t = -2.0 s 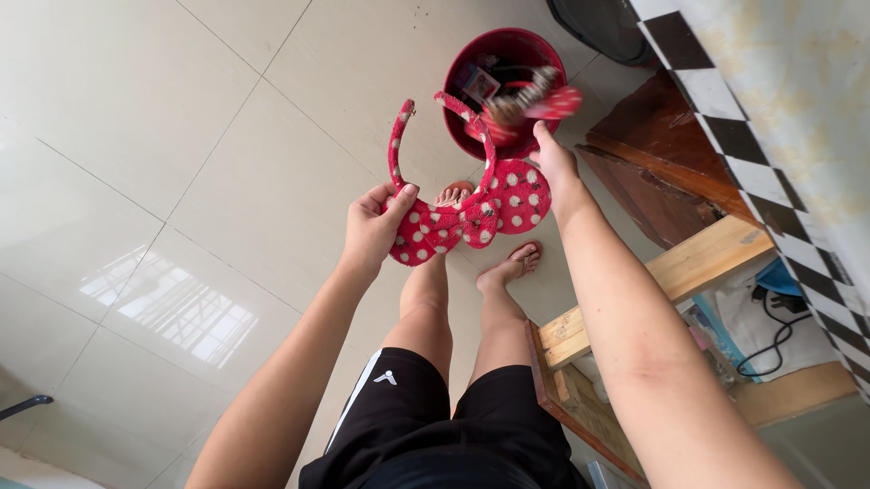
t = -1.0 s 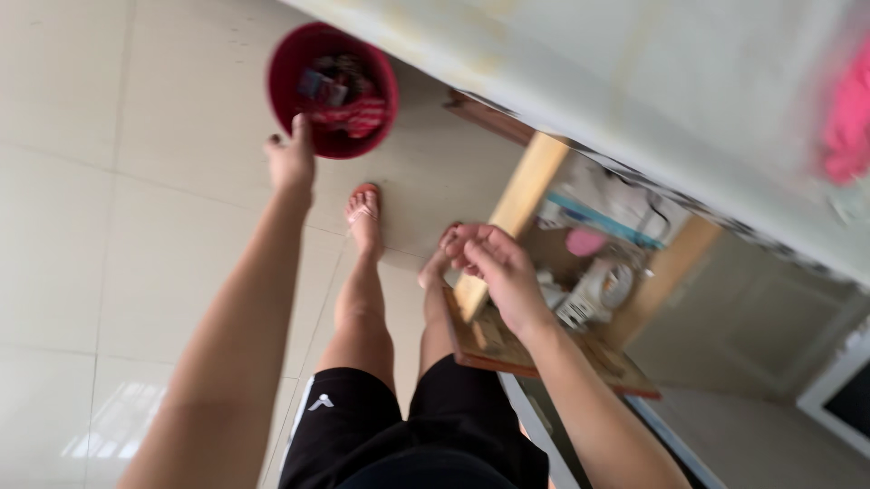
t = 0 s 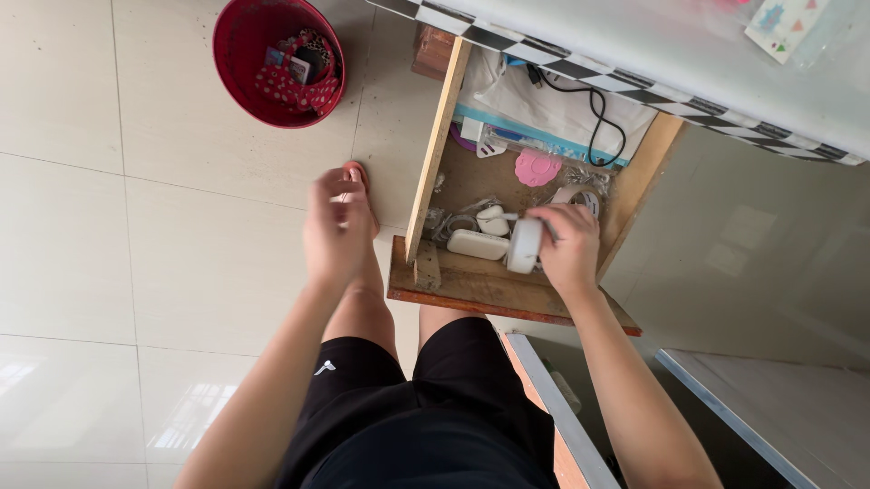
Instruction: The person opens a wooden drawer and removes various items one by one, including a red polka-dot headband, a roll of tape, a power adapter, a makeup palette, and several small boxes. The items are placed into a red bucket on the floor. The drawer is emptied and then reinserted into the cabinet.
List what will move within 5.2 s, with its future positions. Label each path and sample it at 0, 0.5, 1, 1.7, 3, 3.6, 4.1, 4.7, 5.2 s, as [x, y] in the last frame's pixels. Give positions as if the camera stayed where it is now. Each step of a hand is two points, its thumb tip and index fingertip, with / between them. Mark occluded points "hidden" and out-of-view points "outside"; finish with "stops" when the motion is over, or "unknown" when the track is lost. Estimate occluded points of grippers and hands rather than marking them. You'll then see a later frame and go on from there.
white plastic ring: [525, 244] [550, 232] [530, 230] [499, 163] [425, 186] [417, 192] [412, 187] [379, 177] [394, 182]
roll of clear tape: [576, 206] [576, 206] [576, 206] [584, 210] [695, 19] stops
orange battery pack: [536, 223] [536, 223] [536, 223] [536, 223] [536, 223] [572, 239] [581, 232] outside outside
left hand: [359, 198]/[343, 174] [544, 282]/[536, 248] [497, 212]/[519, 236] [429, 148]/[458, 152] [444, 230]/[411, 217] [435, 229]/[411, 205] [426, 225]/[405, 197] [400, 218]/[371, 202] [411, 224]/[389, 195]
right hand: [540, 225]/[533, 213] [567, 211]/[571, 205] [566, 229]/[567, 229] [553, 241]/[578, 210] [684, 106]/[692, 103] [584, 247]/[586, 229] [607, 249]/[611, 211] [739, 44]/[744, 34] [585, 234]/[598, 197]

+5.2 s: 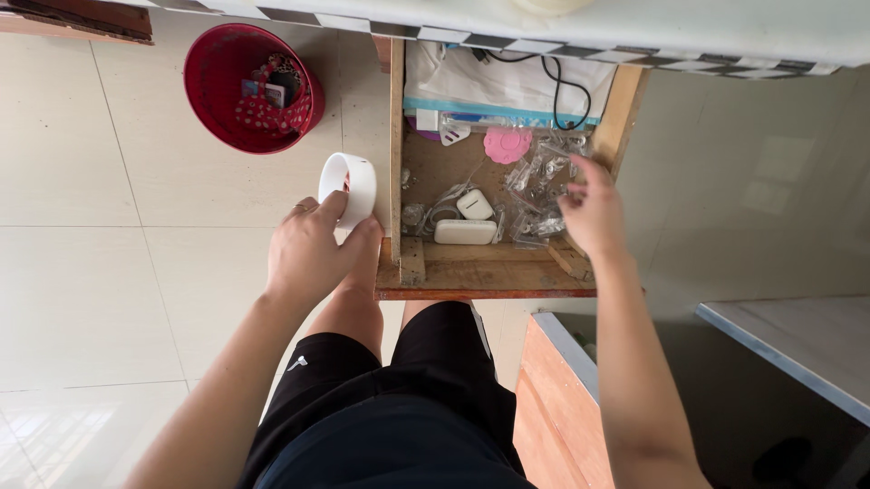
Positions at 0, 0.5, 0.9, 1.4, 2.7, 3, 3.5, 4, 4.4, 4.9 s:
white plastic ring: [347, 189] [344, 195] [335, 196] [326, 191] [310, 198] [353, 210] [343, 212] [242, 229] [210, 163] hidden
white pocket device with round screen: [465, 232] [456, 229] [481, 235] [557, 182] outside stops
white earbud case: [474, 205] [474, 205] [474, 205] [474, 205] [498, 195] [422, 210] [422, 228] [320, 187] [255, 81] [255, 81]
left hand: [370, 225]/[346, 202] [366, 229]/[343, 196] [359, 227]/[336, 199] [353, 226]/[330, 201] [346, 219]/[323, 194] [388, 234]/[368, 216] [354, 237]/[368, 232] [269, 220]/[278, 217] [233, 181]/[221, 176] [266, 169]/[237, 132]
right hand: [562, 199]/[567, 159] [471, 238]/[463, 213] [499, 247]/[490, 240] [568, 192]/[596, 184] [474, 201]/[486, 173] [408, 221]/[403, 185] [408, 204]/[387, 188] [267, 191]/[265, 147] [374, 161]/[374, 150] [414, 230]/[415, 198]

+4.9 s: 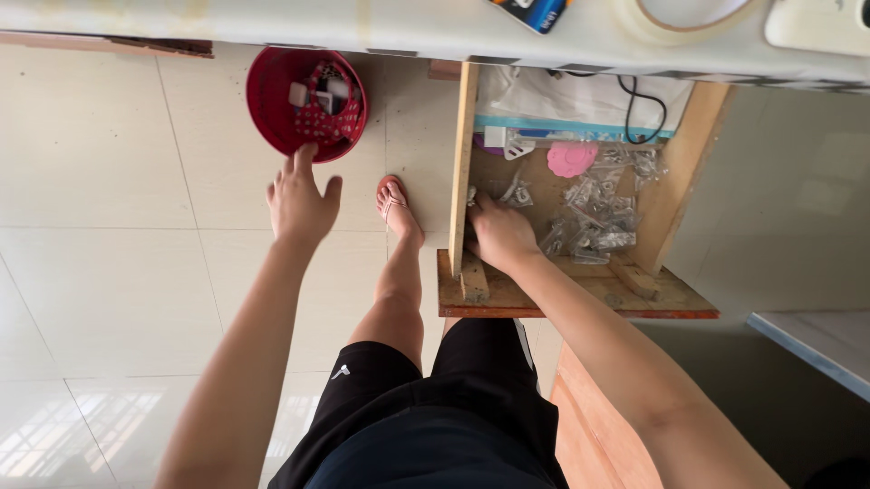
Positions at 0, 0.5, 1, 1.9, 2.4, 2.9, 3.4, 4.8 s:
small round whitish cap: hidden [584, 193] hidden hidden hidden hidden hidden outside
bunch of small clear packets: [614, 170] [614, 170] [614, 170] [638, 166] [649, 212] [552, 234] [558, 225] [569, 229]
left hand: [336, 181]/[311, 146] [411, 214]/[407, 190] [524, 230]/[521, 181] [540, 194]/[532, 192] [537, 197]/[543, 199] [555, 198]/[564, 211] [573, 206]/[577, 209] [573, 209]/[581, 211]
right hand: [474, 246]/[476, 214] [592, 189]/[590, 173] [868, 32]/outside [583, 199]/[607, 169] [641, 214]/[648, 210] [619, 169]/[629, 157] [650, 172]/[651, 161] [666, 140]/[664, 139]

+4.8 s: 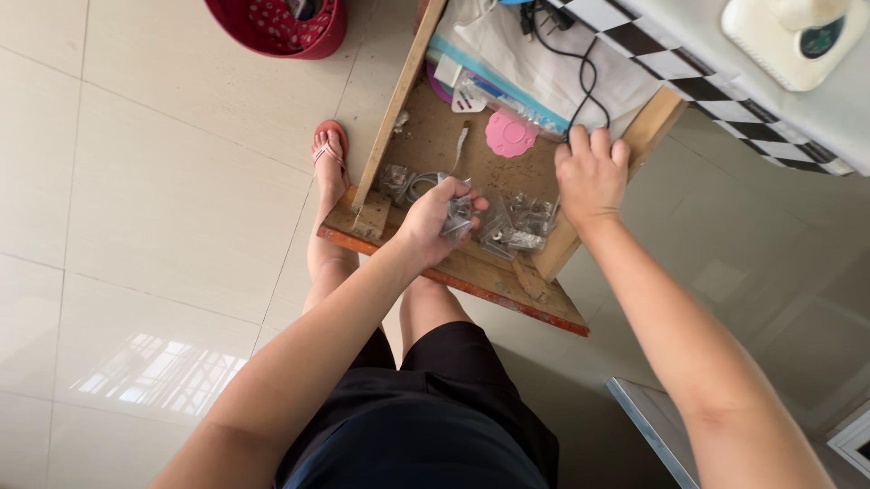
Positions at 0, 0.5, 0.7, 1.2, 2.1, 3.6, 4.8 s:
bunch of small clear packets: [458, 213] [466, 218] [431, 209] [342, 179] [249, 156] [59, 102] [360, 212]
bunch of clear packets with metal hooks: [518, 224] [518, 224] [518, 224] [518, 224] [518, 224] [518, 224] [484, 246]
pink flower-shaped compact: [511, 133] [511, 133] [492, 133] [461, 132] [476, 177] outside outside
left hand: [463, 187]/[470, 193] [468, 201]/[484, 181] [439, 185]/[446, 180] [351, 152]/[361, 153] [273, 137]/[287, 140] [97, 93]/[106, 94] [367, 174]/[368, 173]
right hand: [568, 162]/[567, 161] [494, 192]/[495, 191] [498, 158]/[478, 146] [457, 148]/[467, 133] [455, 165]/[460, 168] [243, 63]/[263, 54] [472, 262]/[477, 240]

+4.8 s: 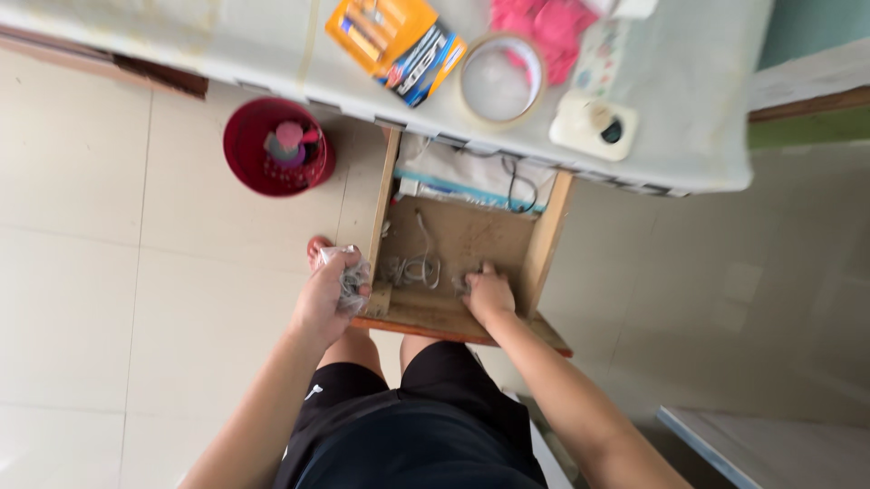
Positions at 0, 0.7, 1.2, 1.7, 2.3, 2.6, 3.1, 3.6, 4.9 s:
bunch of small clear packets: [348, 281] [445, 226] [699, 7] [693, 15] [685, 25] stops
bunch of clear packets with metal hooks: [473, 283] [715, 155] [694, 79] stops
small clear hook packet: hidden [487, 294] [487, 294] [478, 287] [469, 280] [501, 259] hidden hidden hidden
small clear hook packet: [393, 269] hidden hidden hidden hidden hidden [462, 212] hidden hidden
coiled white cable: [423, 270] [423, 270] [423, 270] [423, 270] [423, 270] [423, 270] [423, 270] [423, 270] [325, 294]
left hand: [352, 253]/[354, 252] [450, 187]/[452, 189] [687, 20]/outside [697, 36]/[672, 46] [392, 254]/[387, 246] [395, 259]/[396, 260] [471, 211]/[449, 209] [553, 204]/[522, 197] [324, 291]/[304, 295]
right hand: [467, 298]/[467, 279] [691, 159]/[691, 140] [733, 56]/[762, 34] [467, 280]/[477, 265] [469, 283]/[472, 285] [505, 259]/[501, 256] [734, 64]/[734, 65] [462, 269]/[466, 268] [369, 194]/[375, 191]

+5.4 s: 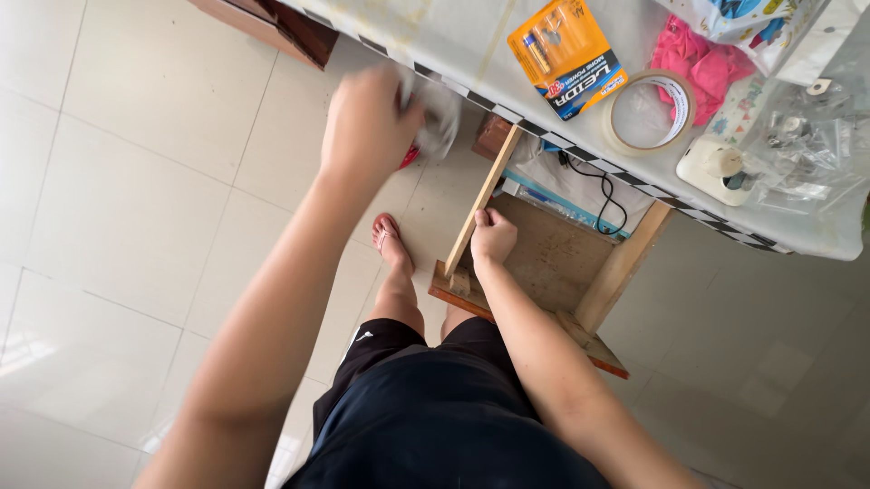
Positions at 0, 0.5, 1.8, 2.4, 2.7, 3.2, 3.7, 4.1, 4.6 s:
coiled white cable: [435, 120] hidden hidden hidden hidden outside stops
blue balloon: [551, 147] hidden [583, 159] [565, 295] [500, 287] [203, 307] [184, 274] [161, 261] [231, 235]
black power adapter with cord: [579, 166] [579, 166] [581, 184] [596, 310] [563, 315] [471, 329] [382, 297] [377, 183] [312, 144]
left hand: [421, 103]/[395, 110] outside/[416, 4] [421, 272]/[407, 268] [537, 310]/[512, 275] [476, 281]/[470, 276] [162, 306]/[177, 317] [144, 267]/[160, 274] [132, 249]/[150, 254] [239, 224]/[238, 235]
right hand: [480, 209]/[481, 212] [503, 215]/[501, 214] [568, 188]/[602, 173] [559, 294]/[598, 262] [525, 294]/[583, 238] [515, 287]/[456, 230] [492, 210]/[397, 210] [413, 145]/[387, 179] [437, 174]/[425, 184]

